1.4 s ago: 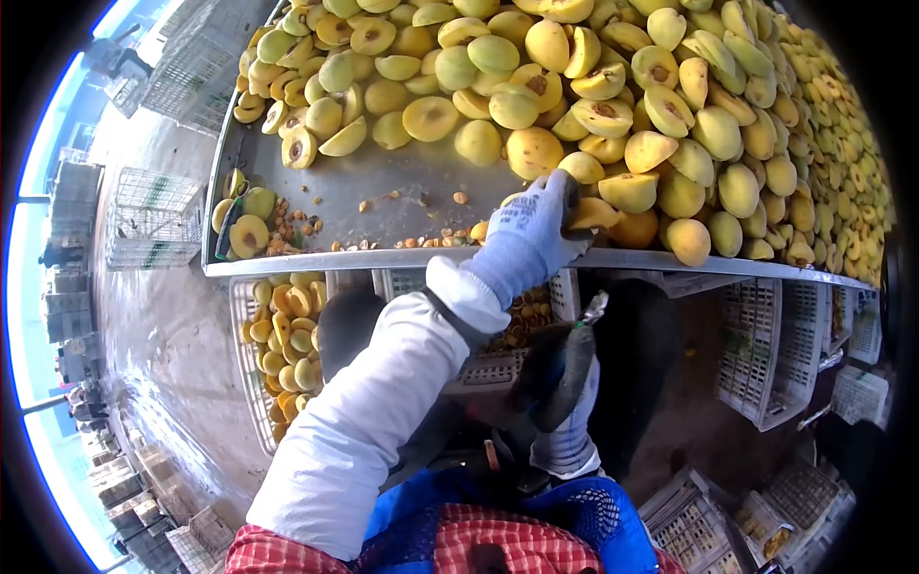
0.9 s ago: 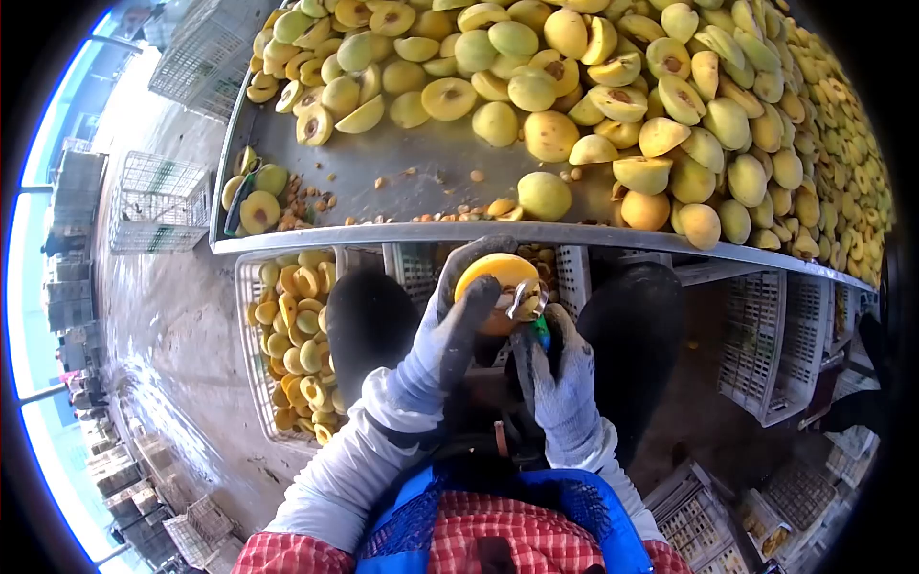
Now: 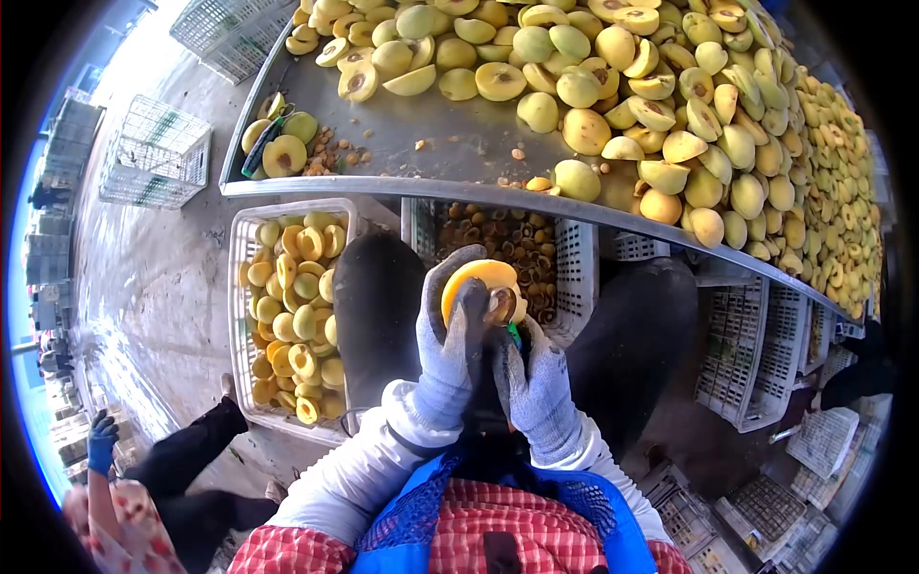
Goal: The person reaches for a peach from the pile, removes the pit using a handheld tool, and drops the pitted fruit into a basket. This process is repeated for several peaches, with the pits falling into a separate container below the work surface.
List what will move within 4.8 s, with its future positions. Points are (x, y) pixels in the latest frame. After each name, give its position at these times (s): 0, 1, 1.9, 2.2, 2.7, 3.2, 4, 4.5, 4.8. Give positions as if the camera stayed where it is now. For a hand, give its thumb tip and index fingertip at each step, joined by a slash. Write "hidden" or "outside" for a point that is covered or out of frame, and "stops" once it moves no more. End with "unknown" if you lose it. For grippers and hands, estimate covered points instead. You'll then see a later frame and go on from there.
pitting tool with green and blue handle: (511, 327) (529, 315) (561, 305) (537, 327) (531, 332) (435, 338) (539, 270) (542, 274) (533, 276)
greenish peach half: (576, 179) (576, 179) (544, 268) (526, 291) (304, 316) hidden hidden hidden hidden
left hand: (477, 286)/(471, 255) (411, 217)/(382, 183) (560, 274)/(550, 229) (540, 274)/(542, 257) (298, 314)/(298, 296) (381, 247)/(366, 218) outside (469, 37)/(454, 14) (470, 92)/(451, 39)
right hand: (495, 339)/(503, 323) (540, 304)/(510, 331) (554, 315)/(557, 293) (521, 351)/(515, 341) (547, 316)/(528, 357) (415, 350)/(405, 340) (522, 265)/(508, 267) (528, 270)/(512, 267) (530, 272)/(511, 262)

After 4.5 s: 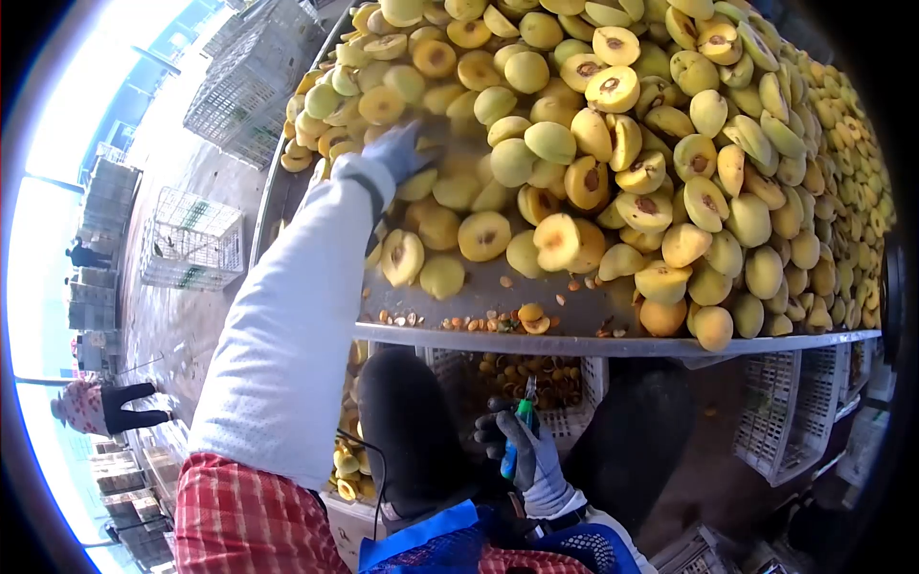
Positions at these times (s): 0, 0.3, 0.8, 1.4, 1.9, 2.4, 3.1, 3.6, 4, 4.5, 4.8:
pitting tool with green and blue handle: (524, 412) (509, 421) (497, 435) (442, 454) (462, 440) (478, 470) (502, 490) (504, 485) (481, 509) (483, 490) (494, 466)
yellow peach half: hidden (411, 219) (440, 449) (419, 424) (437, 423) (451, 449) (476, 465) (480, 473) (490, 472) (329, 434) hidden
yellow-green peach half: hidden hidden (490, 412) (466, 379) (513, 298) stops
left hand: (441, 149)/(425, 120) (431, 249)/(401, 193) (465, 472)/(438, 398) (403, 401)/(442, 397) (402, 409)/(444, 389) (441, 448)/(460, 411) (477, 469)/(489, 430) (484, 471)/(509, 441) (466, 451)/(502, 447) (327, 430)/(327, 414) (381, 342)/(354, 306)
right hand: (507, 415)/(499, 403) (503, 423)/(493, 405) (478, 458)/(472, 411) (444, 450)/(418, 409) (450, 452)/(467, 444) (469, 484)/(472, 468) (488, 502)/(496, 486) (492, 500)/(482, 491) (496, 495)/(481, 533) (498, 476)/(474, 509) (512, 451)/(481, 481)

